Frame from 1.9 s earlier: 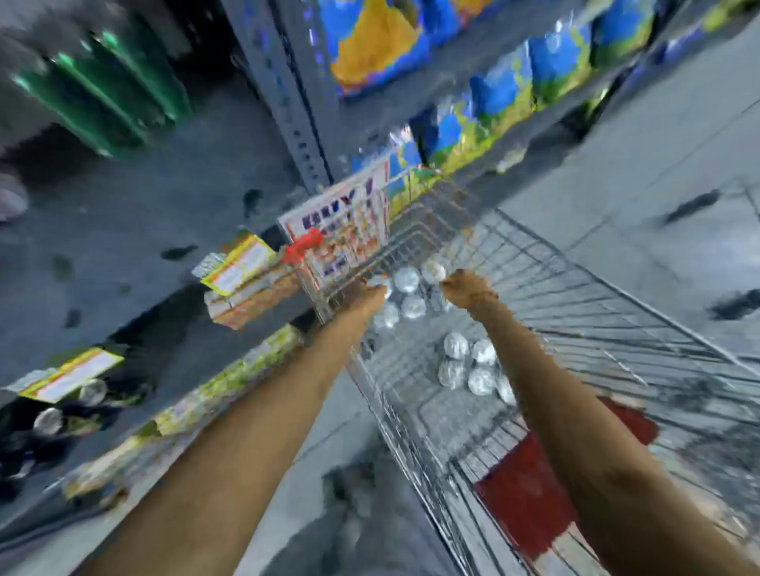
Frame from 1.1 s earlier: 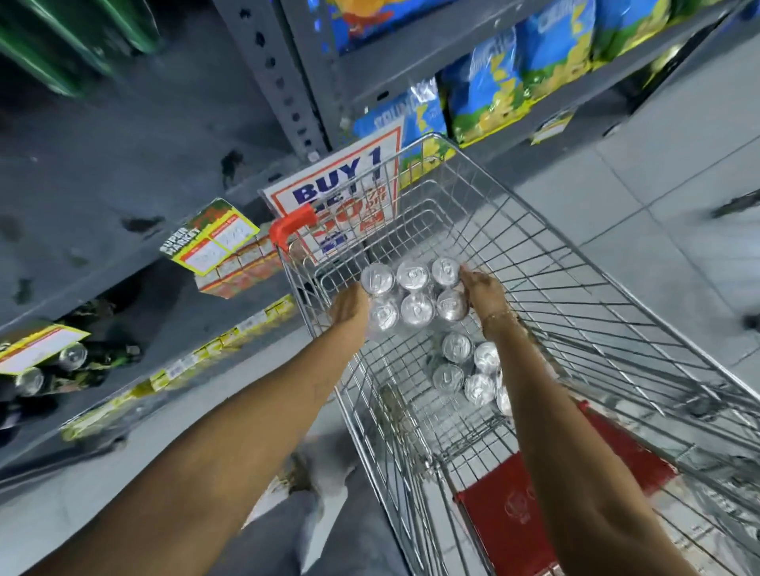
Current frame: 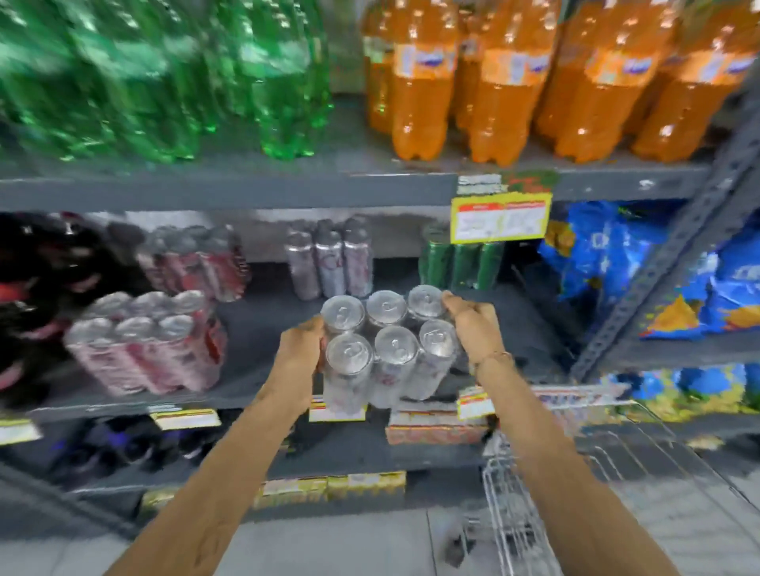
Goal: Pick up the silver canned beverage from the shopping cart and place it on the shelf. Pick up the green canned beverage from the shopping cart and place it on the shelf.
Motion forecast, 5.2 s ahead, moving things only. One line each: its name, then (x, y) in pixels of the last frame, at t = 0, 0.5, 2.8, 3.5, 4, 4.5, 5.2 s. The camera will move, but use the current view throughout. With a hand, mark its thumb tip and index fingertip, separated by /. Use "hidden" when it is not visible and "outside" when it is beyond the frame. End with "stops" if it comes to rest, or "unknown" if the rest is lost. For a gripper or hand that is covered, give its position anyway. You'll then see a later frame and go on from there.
six-pack of silver cans: (387, 346) (313, 325) hidden (285, 328) stops
six-pack of green cans: hidden hidden outside (719, 511) (537, 358) (459, 315) (448, 313)
left hand: (325, 322)/(330, 338) (244, 314)/(256, 331) outside (639, 452)/(645, 476) (472, 323)/(482, 342) (418, 304)/(422, 309) (401, 306)/(405, 311)
right hand: (443, 293)/(454, 316) (336, 259)/(339, 287) outside outside (608, 328)/(590, 353) (505, 283)/(498, 300) (493, 280)/(489, 301)

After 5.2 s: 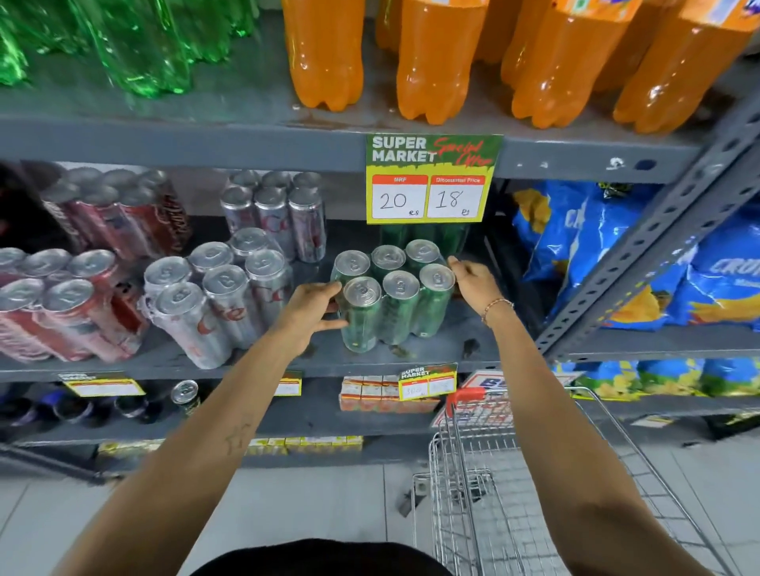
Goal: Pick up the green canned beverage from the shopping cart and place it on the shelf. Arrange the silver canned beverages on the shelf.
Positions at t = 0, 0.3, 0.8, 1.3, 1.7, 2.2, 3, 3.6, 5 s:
six-pack of silver cans: (218, 292) (218, 292) (218, 292) (218, 292) (218, 292) (218, 292) (218, 292) (218, 292) (267, 299)
six-pack of green cans: (392, 293) (391, 293) (394, 293) (429, 301) (430, 305) (431, 305) (435, 308) (448, 308) (448, 308)
left hand: (339, 282)/(344, 287) (332, 309)/(320, 299) (341, 296)/(369, 297) (374, 299)/(395, 300) (375, 304)/(400, 306) (378, 304)/(395, 308) (381, 306)/(407, 308) (185, 337)/(209, 327) (165, 295)/(204, 298)
right hand: (449, 257)/(445, 280) (453, 258)/(437, 269) (449, 287)/(434, 291) (483, 303)/(468, 306) (485, 306)/(469, 309) (487, 307)/(469, 307) (490, 311)/(471, 311) (354, 273)/(339, 271) (289, 290)/(287, 298)

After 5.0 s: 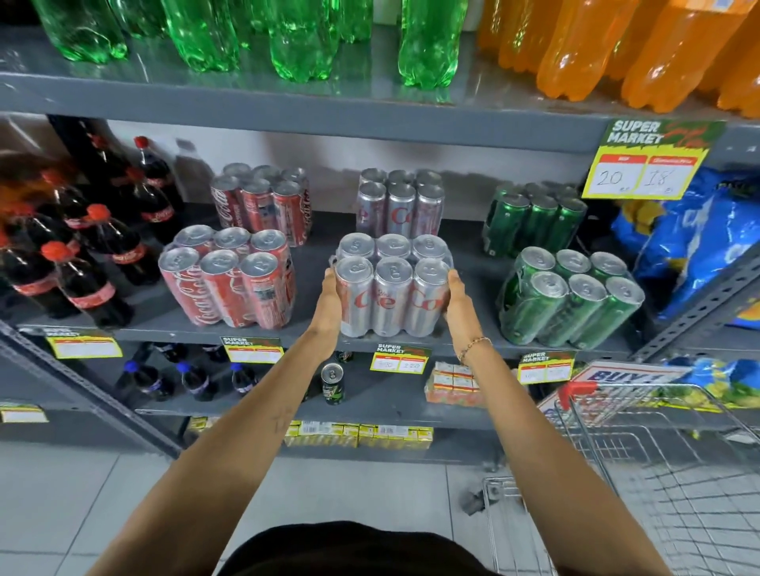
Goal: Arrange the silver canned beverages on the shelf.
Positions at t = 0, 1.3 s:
right hand: (447, 268)/(427, 280) (460, 273)/(441, 287)

